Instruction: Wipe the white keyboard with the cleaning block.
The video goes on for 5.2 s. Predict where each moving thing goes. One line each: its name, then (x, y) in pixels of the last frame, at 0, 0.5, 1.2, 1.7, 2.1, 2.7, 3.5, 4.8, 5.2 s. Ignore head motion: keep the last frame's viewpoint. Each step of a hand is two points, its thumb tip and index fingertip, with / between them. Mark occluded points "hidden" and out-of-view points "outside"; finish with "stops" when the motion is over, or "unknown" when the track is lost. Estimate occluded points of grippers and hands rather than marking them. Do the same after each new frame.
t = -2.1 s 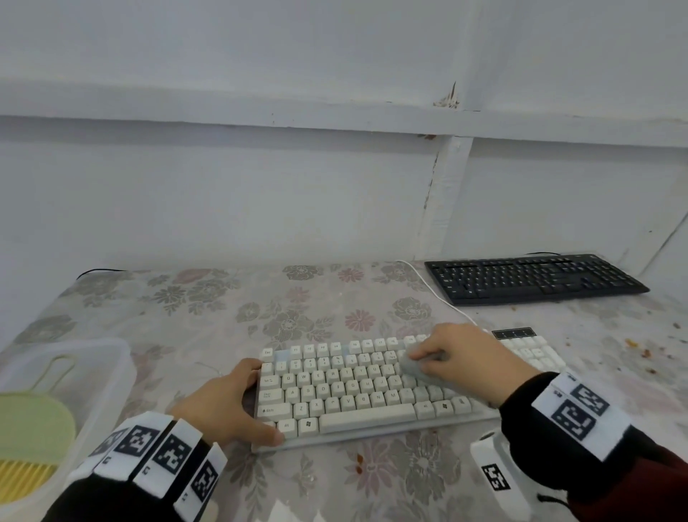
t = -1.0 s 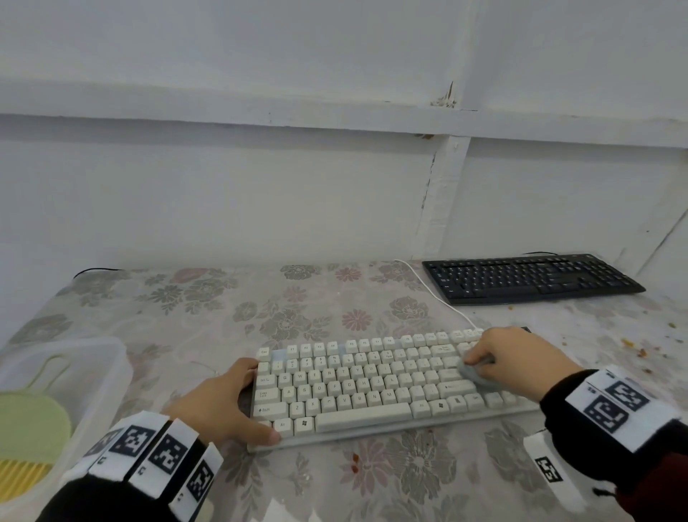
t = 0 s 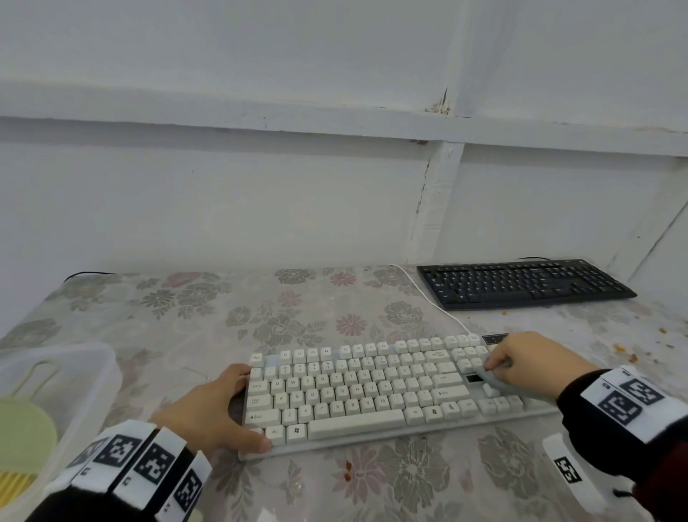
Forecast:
grey cleaning block: (492, 377) (493, 378) (505, 373) (544, 368) (538, 372) (546, 370) (248, 415) (323, 408) (250, 415)
left hand: (274, 444)/(267, 368) (274, 446)/(265, 370) (272, 447)/(265, 369) (272, 446)/(266, 371) (274, 452)/(265, 371) (273, 446)/(266, 369) (265, 450)/(260, 372) stops
right hand: (487, 365)/(503, 382) (480, 366)/(494, 389) (522, 366)/(514, 386) (549, 358)/(549, 362) (542, 367)/(541, 372) (555, 363)/(543, 366) (252, 399)/(234, 405) (316, 396)/(317, 409) (252, 401)/(234, 408)

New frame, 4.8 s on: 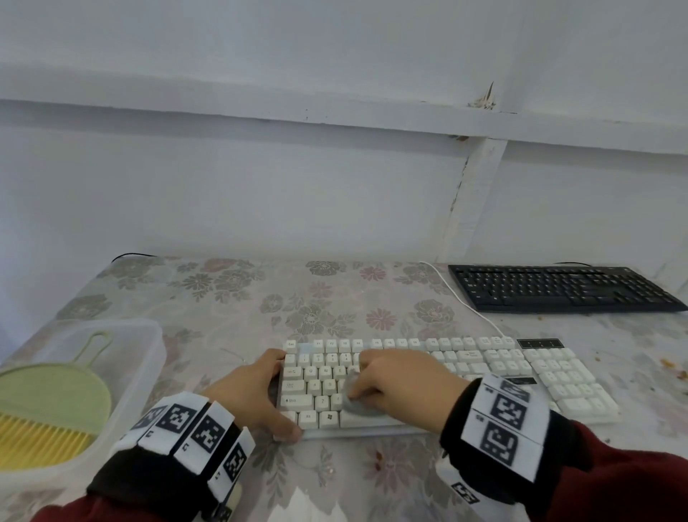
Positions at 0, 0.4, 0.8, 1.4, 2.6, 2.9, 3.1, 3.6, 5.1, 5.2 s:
grey cleaning block: (357, 398) (288, 398) (378, 397) (434, 399) (435, 398) (494, 397) (519, 381) (511, 401) hidden hidden
right hand: (351, 386)/(350, 398) (290, 385)/(272, 391) (375, 377)/(362, 390) (432, 390)/(425, 401) (434, 388)/(443, 397) (497, 384)/(516, 404) (523, 372)/(542, 396) (515, 377)/(514, 401) (517, 381)/(503, 389) (518, 377)/(508, 389)

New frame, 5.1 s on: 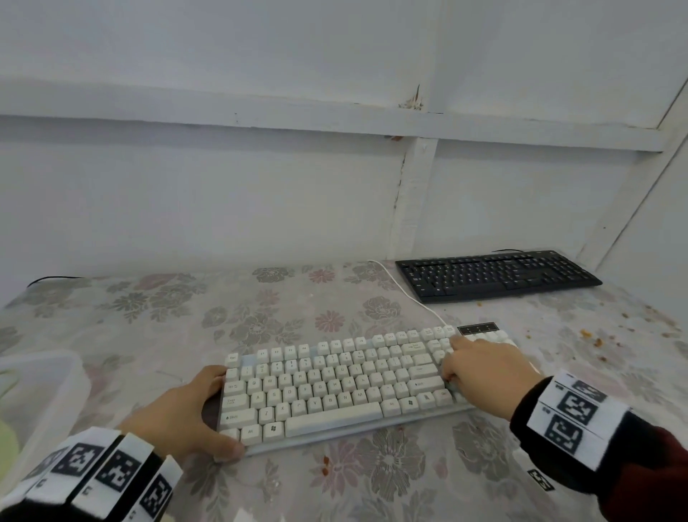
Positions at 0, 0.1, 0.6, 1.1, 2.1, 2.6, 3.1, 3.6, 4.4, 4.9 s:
grey cleaning block: hidden hidden (472, 374) hidden hidden (503, 364) (485, 369) (511, 361) (256, 409) (244, 431)
left hand: (245, 454)/(240, 371) (245, 457)/(240, 371) (245, 457)/(240, 372) (245, 453)/(240, 369) (246, 450)/(240, 368) (246, 456)/(241, 368) (247, 468)/(243, 369) (245, 462)/(240, 370) (250, 458)/(241, 371) (242, 459)/(245, 368)
right hand: (455, 367)/(444, 376) (455, 363)/(449, 376) (475, 359)/(481, 380) (474, 346)/(477, 358) (495, 357)/(495, 368) (502, 365)/(513, 382) (485, 363)/(474, 362) (516, 360)/(499, 355) (265, 400)/(246, 409) (252, 430)/(233, 429)

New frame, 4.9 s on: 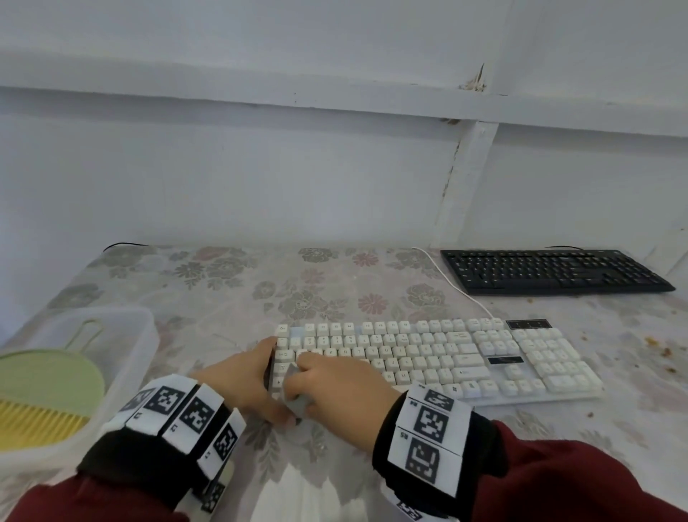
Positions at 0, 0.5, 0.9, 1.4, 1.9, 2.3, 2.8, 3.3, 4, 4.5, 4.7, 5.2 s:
grey cleaning block: (295, 395) (367, 394) (284, 392) (306, 392) (405, 387) (391, 388) (455, 385) (434, 392) (494, 391) (516, 374) (516, 384) (534, 382)
left hand: (291, 421)/(293, 339) (293, 419)/(288, 342) (293, 436)/(291, 362) (289, 422)/(290, 345) (294, 415)/(286, 344) (298, 414)/(291, 343) stops
right hand: (302, 395)/(285, 393) (366, 378)/(356, 385) (285, 392)/(270, 392) (309, 387)/(303, 389) (401, 373)/(400, 383) (396, 380)/(383, 389) (456, 383)/(440, 383) (432, 392)/(416, 383) (495, 388)/(484, 393) (515, 369)/(510, 385) (509, 377)/(494, 384) (539, 385)/(531, 397)

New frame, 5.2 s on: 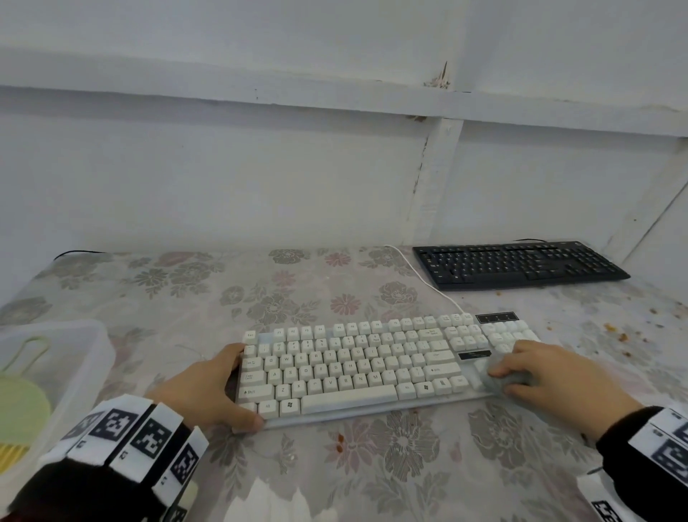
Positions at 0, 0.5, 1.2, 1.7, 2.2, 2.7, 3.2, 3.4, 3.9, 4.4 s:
grey cleaning block: (501, 375) (486, 379) (540, 369) (543, 373) (544, 375) (556, 339) (588, 378) (600, 378) (556, 356) (302, 353)
left hand: (268, 424)/(258, 347) (268, 423)/(258, 346) (267, 426)/(257, 347) (268, 425)/(257, 346) (269, 424)/(257, 344) (269, 423)/(257, 344) (267, 425)/(258, 346) (277, 440)/(260, 349) (257, 407)/(253, 344) (107, 392)/(123, 330)
right hand: (506, 378)/(499, 390) (479, 381)/(464, 377) (525, 372)/(511, 362) (544, 371)/(535, 374) (535, 377)/(518, 361) (548, 325)/(534, 313) (558, 360)/(558, 368) (568, 356)/(556, 353) (515, 354)/(496, 331) (300, 333)/(282, 301)

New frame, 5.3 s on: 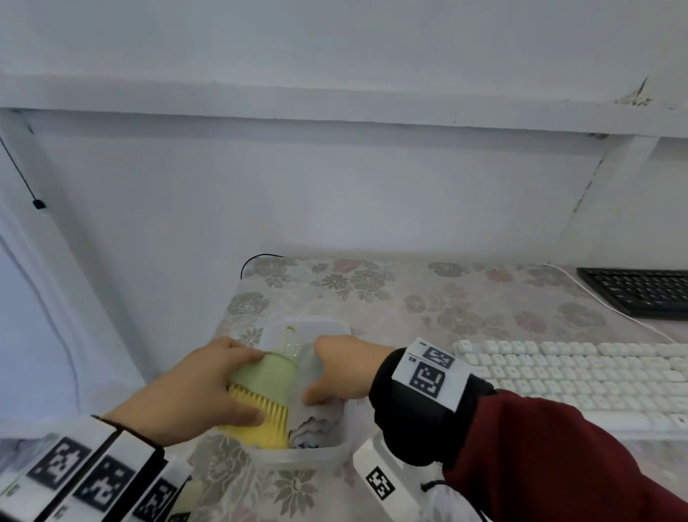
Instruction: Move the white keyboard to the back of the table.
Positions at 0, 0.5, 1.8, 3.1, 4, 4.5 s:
white keyboard: (623, 385) (623, 385) (623, 385) (568, 376) (500, 325) (487, 300)
grey cleaning block: (316, 414) (318, 414) (338, 373) (338, 373) hidden hidden
green and yellow brush with dustpan: (264, 395) (264, 394) (241, 383) stops
left hand: (272, 415)/(275, 345) (263, 395)/(272, 331) (554, 416)/(480, 324) (491, 417)/(427, 357) (417, 347)/(376, 312) (412, 312)/(378, 292)
right hand: (302, 397)/(317, 373) (319, 392)/(322, 364) outside/(675, 344) outside (619, 346)/(619, 321) (589, 315)/(600, 299)

